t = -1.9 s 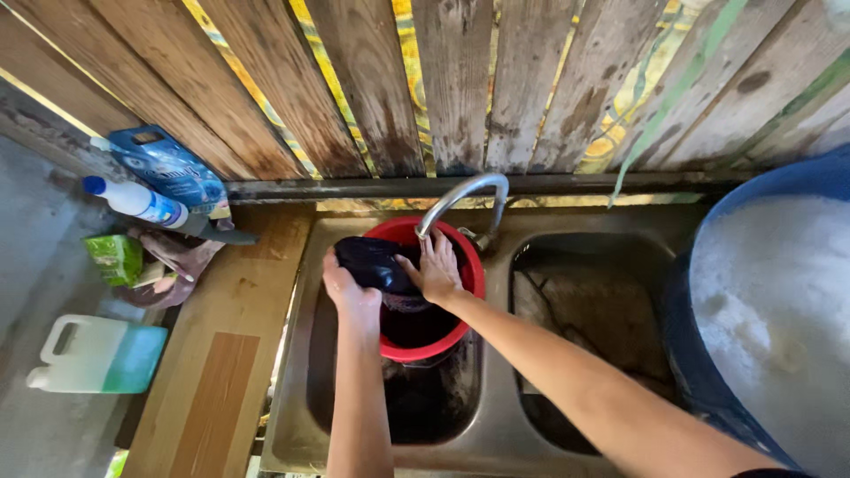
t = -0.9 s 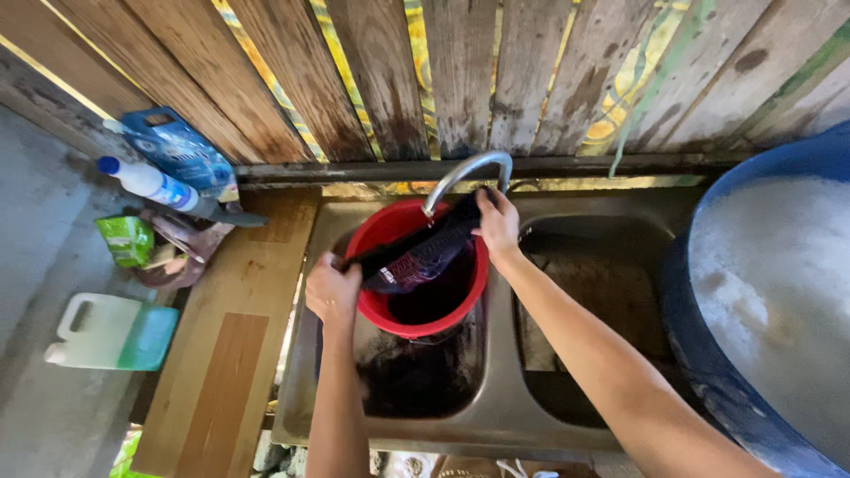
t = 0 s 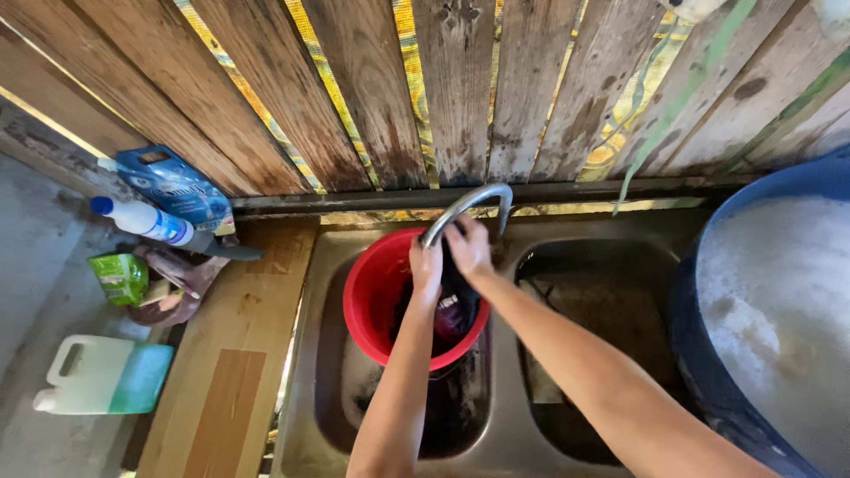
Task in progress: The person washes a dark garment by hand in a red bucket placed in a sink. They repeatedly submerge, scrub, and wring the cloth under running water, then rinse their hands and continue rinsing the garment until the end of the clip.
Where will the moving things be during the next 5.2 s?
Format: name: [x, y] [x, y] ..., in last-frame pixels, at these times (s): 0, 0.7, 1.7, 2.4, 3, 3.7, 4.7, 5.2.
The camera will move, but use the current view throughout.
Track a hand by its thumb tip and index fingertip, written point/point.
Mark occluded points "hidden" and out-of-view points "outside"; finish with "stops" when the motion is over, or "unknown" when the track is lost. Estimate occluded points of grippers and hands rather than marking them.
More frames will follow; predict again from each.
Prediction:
dark navy and maroon garment: [452, 289] [433, 282] [437, 279] [428, 298] [410, 269] [438, 301] [411, 257] [413, 275]
left hand: [434, 233]/[434, 235] [441, 292]/[407, 253] [433, 271]/[427, 241] [444, 259]/[437, 241] [433, 255]/[367, 235] [440, 262]/[433, 252] [453, 292]/[438, 280] [449, 304]/[429, 290]
right hand: [449, 227]/[448, 221] [431, 226]/[435, 221] [422, 305]/[420, 264] [423, 298]/[417, 287] [422, 293]/[432, 275] [423, 303]/[413, 290] [396, 261]/[397, 247] [386, 263]/[392, 263]

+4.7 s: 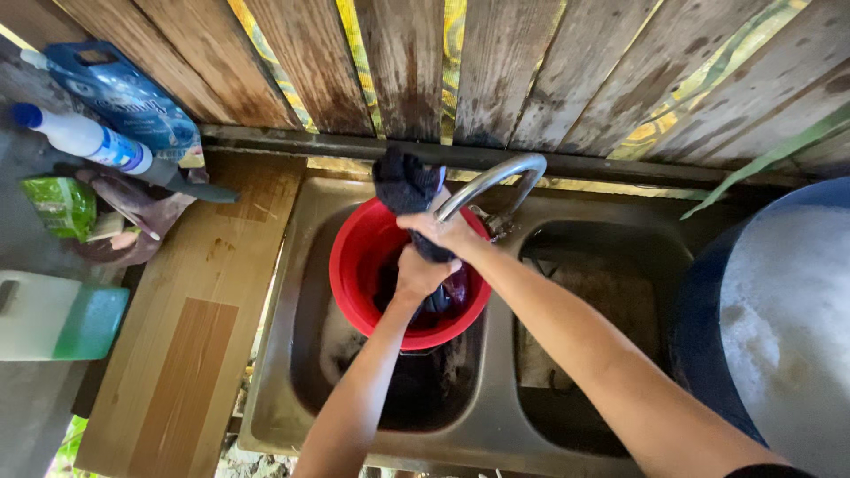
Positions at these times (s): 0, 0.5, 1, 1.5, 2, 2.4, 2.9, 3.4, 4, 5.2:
dark navy and maroon garment: [418, 219] [419, 240] [425, 249] [422, 257] [388, 240] [414, 276] [447, 248] [448, 250] [449, 238] [448, 279]
left hand: [459, 262]/[443, 247] [456, 277]/[434, 258] [447, 230]/[434, 234] [432, 328]/[357, 232] [324, 249]/[310, 229] [401, 244]/[372, 219] [433, 193]/[433, 180] [446, 237]/[448, 216] [443, 262]/[407, 189] [476, 226]/[470, 222]
right hand: [403, 223]/[404, 206] [390, 223]/[394, 222] [408, 312]/[404, 294] [457, 224]/[411, 224] [490, 189]/[417, 202] [465, 286]/[455, 230] [478, 271]/[479, 198] [465, 290]/[466, 199] [443, 247]/[462, 221] [431, 241]/[435, 230]

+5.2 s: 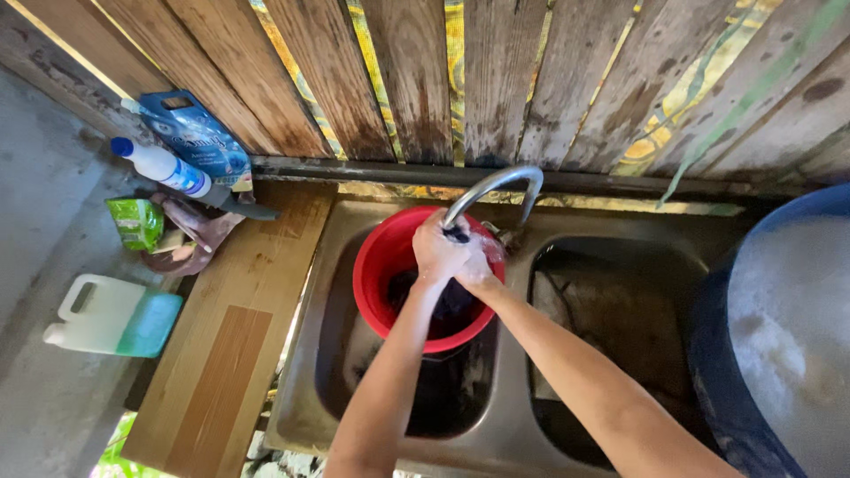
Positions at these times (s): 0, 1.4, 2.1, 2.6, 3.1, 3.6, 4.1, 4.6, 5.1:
dark navy and maroon garment: [449, 285] [434, 238] [434, 274] [452, 262] [434, 232] [431, 246] [427, 235] [455, 259] [431, 243]
left hand: [469, 233]/[462, 228] [462, 282]/[438, 266] [423, 233]/[447, 222] [476, 269]/[469, 251] [481, 254]/[467, 237] [447, 238]/[420, 213] [446, 231]/[407, 202] [466, 241]/[459, 229] [444, 228]/[432, 222]
right hand: [436, 253]/[440, 243] [419, 249]/[435, 204] [440, 246]/[422, 234] [416, 229]/[419, 212] [421, 240]/[424, 218] [443, 284]/[448, 219] [426, 270]/[443, 232] [440, 284]/[437, 261] [430, 268]/[436, 254]

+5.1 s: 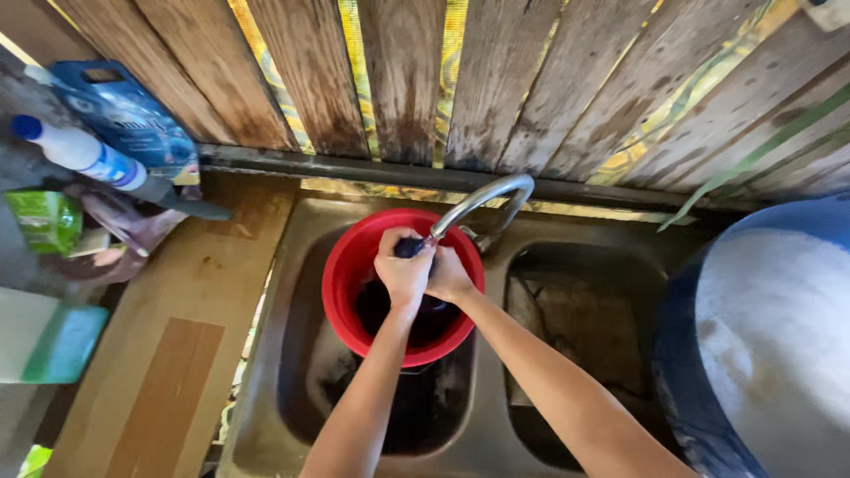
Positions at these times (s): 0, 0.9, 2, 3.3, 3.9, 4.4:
dark navy and maroon garment: [413, 252] [409, 250] [426, 245] [436, 274] [471, 246] [400, 256]
left hand: [430, 238]/[418, 232] [436, 241]/[392, 214] [422, 276]/[430, 258] [425, 325]/[408, 266] [457, 295]/[402, 243] [344, 235]/[357, 218]
right hand: [409, 277]/[415, 263] [410, 265]/[412, 246] [401, 203]/[404, 214] [418, 257]/[427, 248] [522, 215]/[499, 205] [501, 229]/[447, 242]

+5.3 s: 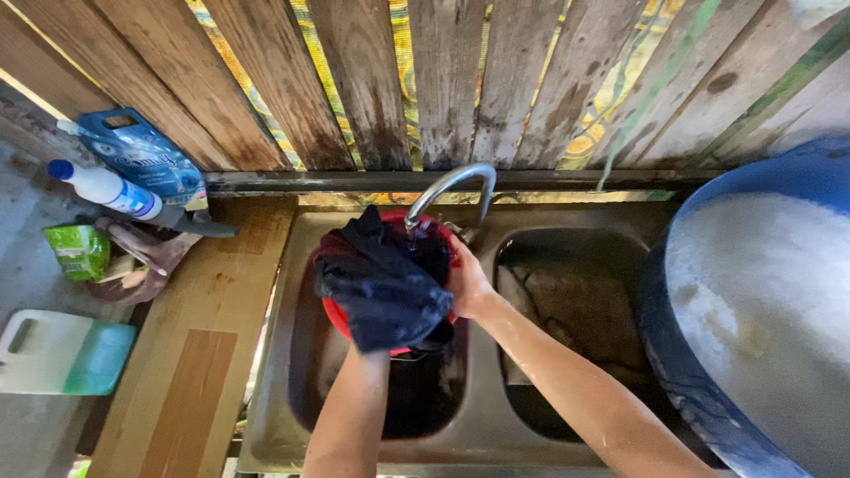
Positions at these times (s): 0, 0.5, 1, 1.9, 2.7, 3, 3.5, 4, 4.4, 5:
dark navy and maroon garment: [381, 281] [383, 256] [372, 271] [394, 271] [427, 245] [430, 249] [416, 260] [386, 254] [381, 257] [392, 251]
left hand: [384, 265]/[398, 253] [335, 261]/[338, 255] [362, 268]/[371, 254] [371, 286]/[369, 272] [416, 278]/[397, 226] [420, 283]/[411, 239] [364, 254]/[397, 257] [366, 252]/[349, 224] [355, 263]/[346, 240] [379, 250]/[351, 248]
right hand: [449, 233]/[417, 248] [458, 207]/[433, 217] [437, 230]/[399, 243] [447, 235]/[426, 233] [448, 212]/[435, 212] [434, 221]/[428, 222] [449, 217]/[436, 220] [414, 215]/[392, 233] [405, 220]/[390, 248] [410, 227]/[395, 237]

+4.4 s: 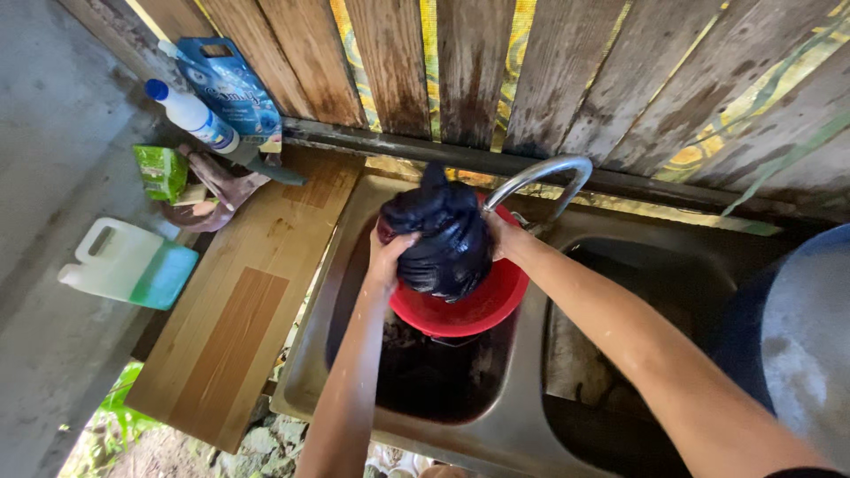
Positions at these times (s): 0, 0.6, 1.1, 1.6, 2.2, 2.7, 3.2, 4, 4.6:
dark navy and maroon garment: [438, 236] [453, 233] [462, 252] [493, 269] [473, 257] [450, 245] [466, 257] [471, 257] [471, 270]
left hand: [414, 237]/[409, 212] [442, 229]/[413, 222] [428, 230]/[438, 231] [477, 209]/[485, 225] [448, 182]/[448, 192] [396, 232]/[430, 218] [423, 235]/[447, 234] [445, 209]/[432, 201] [488, 198]/[486, 212]
right hand: [469, 204]/[447, 228] [477, 212]/[457, 219] [500, 222]/[480, 228] [520, 229]/[501, 238] [507, 215]/[487, 224] [492, 213]/[476, 217] [490, 208]/[470, 219] [517, 223]/[492, 227] [515, 225]/[495, 233]

